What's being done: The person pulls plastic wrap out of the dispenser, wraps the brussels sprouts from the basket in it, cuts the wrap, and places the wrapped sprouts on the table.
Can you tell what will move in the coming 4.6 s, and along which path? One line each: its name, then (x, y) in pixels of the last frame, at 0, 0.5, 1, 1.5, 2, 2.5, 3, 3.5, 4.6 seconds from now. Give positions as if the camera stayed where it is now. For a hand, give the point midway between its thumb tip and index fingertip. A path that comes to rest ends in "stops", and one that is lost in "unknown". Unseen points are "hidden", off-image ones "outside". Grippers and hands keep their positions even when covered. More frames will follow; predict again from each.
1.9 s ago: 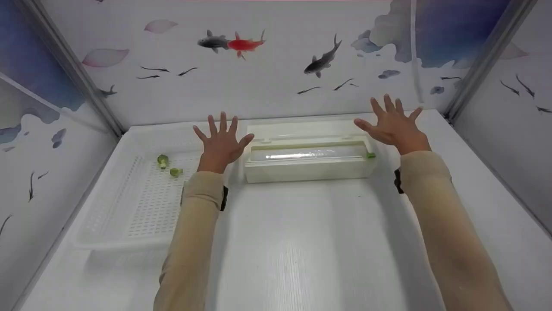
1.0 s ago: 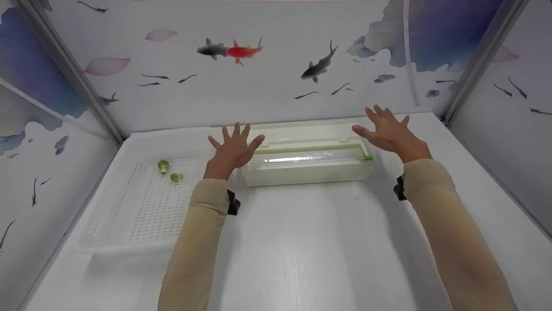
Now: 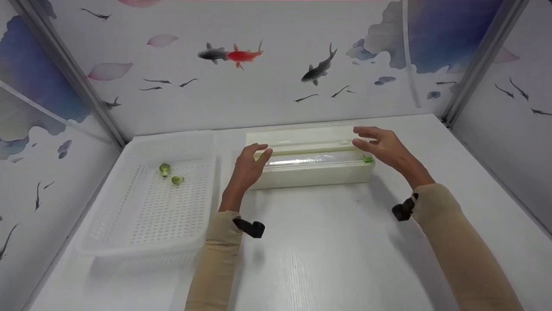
clear plastic wrap: (310, 161) (310, 161) (307, 160) (307, 161) (307, 159) (307, 155) (307, 153) (308, 150) (307, 134)
left hand: (274, 149) (267, 162) (266, 164) (263, 163) (263, 158) (262, 151) (261, 145) (260, 136) (253, 113)
right hand: (357, 138) (356, 155) (356, 161) (358, 160) (361, 153) (361, 144) (363, 137) (364, 129) (370, 101)

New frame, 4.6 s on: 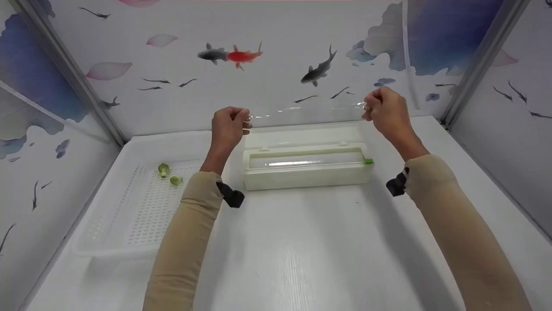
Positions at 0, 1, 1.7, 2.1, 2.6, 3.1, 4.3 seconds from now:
clear plastic wrap: (307, 135) (309, 117) (311, 125) (314, 136) (315, 160) (316, 183) (313, 215)
left hand: (253, 114) (249, 81) (248, 96) (250, 120) (251, 164) (256, 195) (264, 257)
right hand: (369, 102) (382, 69) (393, 82) (399, 101) (401, 154) (399, 204) (382, 239)

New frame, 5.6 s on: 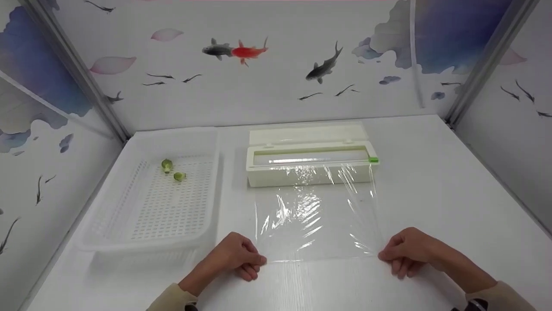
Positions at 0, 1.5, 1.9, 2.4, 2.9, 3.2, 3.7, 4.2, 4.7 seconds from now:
left hand: (267, 262) (230, 164) (218, 147) (199, 126) (189, 119) (182, 122) (178, 138) (183, 151) (183, 160)

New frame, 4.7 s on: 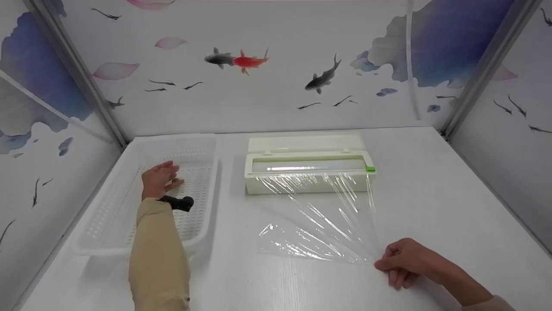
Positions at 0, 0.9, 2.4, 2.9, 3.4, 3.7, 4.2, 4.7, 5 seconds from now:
green brussels sprout: (178, 180) (180, 175) (187, 135) (195, 133) (215, 140) (230, 150) (266, 169) (299, 196) (311, 214)
left hand: (182, 165) (182, 171) (193, 135) (199, 131) (219, 140) (234, 149) (268, 170) (300, 197) (314, 213)

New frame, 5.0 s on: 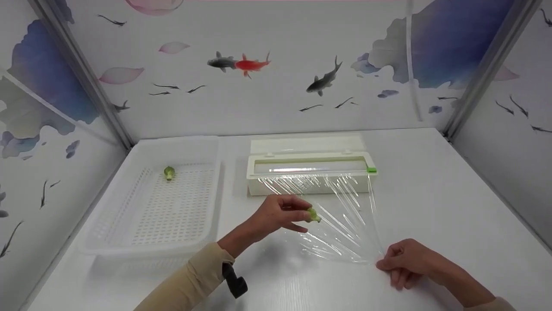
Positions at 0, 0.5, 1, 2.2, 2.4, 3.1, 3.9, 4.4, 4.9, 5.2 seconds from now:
green brussels sprout: (312, 214) (323, 234) (324, 242) (323, 237) stops
left hand: (315, 213) (325, 233) (326, 242) (312, 238) (302, 240) (270, 254) (270, 238) (269, 232) (270, 231) (290, 231)
right hand: (385, 266) (386, 267) (386, 266) (385, 267) (385, 266) (384, 263) (381, 245) (378, 238) (376, 235) (360, 232)

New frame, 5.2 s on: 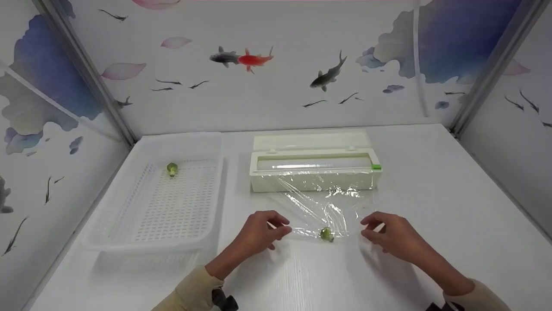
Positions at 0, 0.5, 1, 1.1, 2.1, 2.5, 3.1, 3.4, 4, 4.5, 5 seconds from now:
clear plastic wrap: (321, 206) (321, 206) (321, 202) (322, 201) (321, 197) (321, 196) (320, 194) stops
green brussels sprout: (326, 234) (326, 234) (326, 233) (325, 232) (326, 223) (326, 221) (323, 218) (324, 217) (323, 214) stops
left hand: (293, 228) (323, 233) (328, 232) (329, 230) (327, 224) (328, 222) (325, 220) (323, 217) (325, 214) stops
right hand: (364, 230) (341, 234) (332, 233) (332, 232) (332, 223) (330, 220) (330, 219) (329, 217) (330, 215) stops

